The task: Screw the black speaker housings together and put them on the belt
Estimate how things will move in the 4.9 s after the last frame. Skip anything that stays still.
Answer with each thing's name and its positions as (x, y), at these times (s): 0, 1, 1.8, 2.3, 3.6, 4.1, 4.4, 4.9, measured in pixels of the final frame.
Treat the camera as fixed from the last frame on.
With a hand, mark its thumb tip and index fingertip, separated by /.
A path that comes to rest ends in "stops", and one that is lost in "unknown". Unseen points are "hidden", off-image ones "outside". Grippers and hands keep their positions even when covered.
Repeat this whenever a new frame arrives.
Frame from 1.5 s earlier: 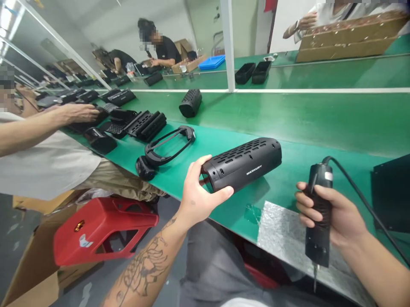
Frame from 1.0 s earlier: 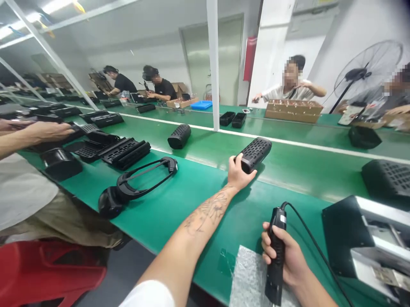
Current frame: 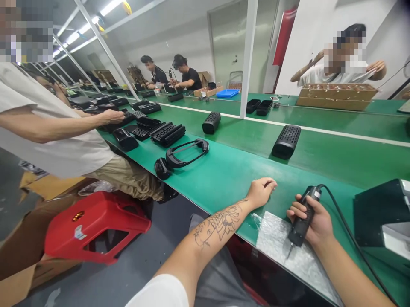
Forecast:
black perforated speaker housing: (211, 122) (211, 122) (211, 122) (211, 122) (219, 122) (224, 124) (255, 153) (311, 248)
black corded electric screwdriver: (304, 217) (302, 216) (302, 214) (302, 213) hidden (300, 220) (329, 227) outside
left hand: (277, 184)/(277, 188) (282, 195)/(280, 196) (276, 188)/(277, 190) (276, 188)/(278, 190) (227, 134)/(212, 128) (228, 130)/(214, 127) (242, 167)/(231, 149) (269, 255)/(271, 210)

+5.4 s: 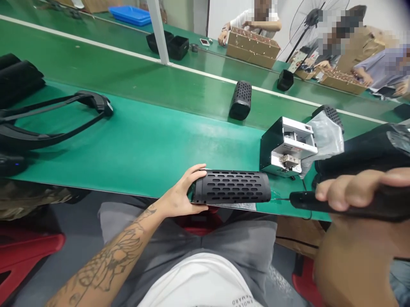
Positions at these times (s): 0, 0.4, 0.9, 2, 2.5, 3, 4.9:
black perforated speaker housing: (231, 187) (231, 187) (229, 187) (229, 188) (226, 189) (224, 190) (221, 193)
black corded electric screwdriver: (356, 202) (339, 205) (322, 201) hidden (293, 206) (275, 205) (260, 229)
right hand: outside/(384, 179) (386, 229)/(331, 191) (327, 212)/(314, 194) unknown

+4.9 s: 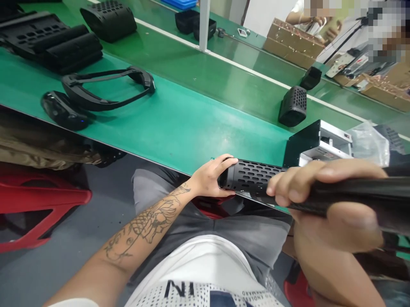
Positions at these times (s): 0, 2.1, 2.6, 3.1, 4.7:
black perforated speaker housing: (255, 178) (256, 180) (246, 170) (249, 171) (256, 176)
black corded electric screwdriver: (343, 198) hidden (397, 197) (362, 186) (383, 210)
left hand: (233, 193)/(239, 161) (246, 194)/(269, 171) (250, 189)/(259, 157) (252, 186)/(261, 158) (250, 193)/(266, 163)

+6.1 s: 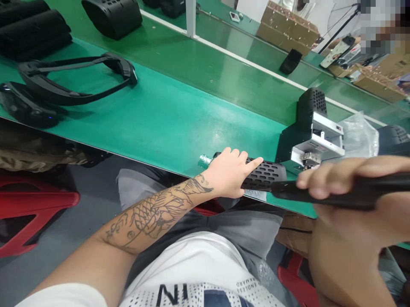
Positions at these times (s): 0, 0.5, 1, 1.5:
black perforated speaker housing: (249, 173) (248, 172) (248, 173) (238, 176)
black corded electric screwdriver: (346, 191) (384, 160) (353, 167) (273, 185)
left hand: (243, 189)/(260, 159) (247, 188)/(258, 159) (250, 163)/(244, 158) (246, 168)/(242, 167)
right hand: (382, 189)/(355, 181) (373, 146)/(378, 148) unknown

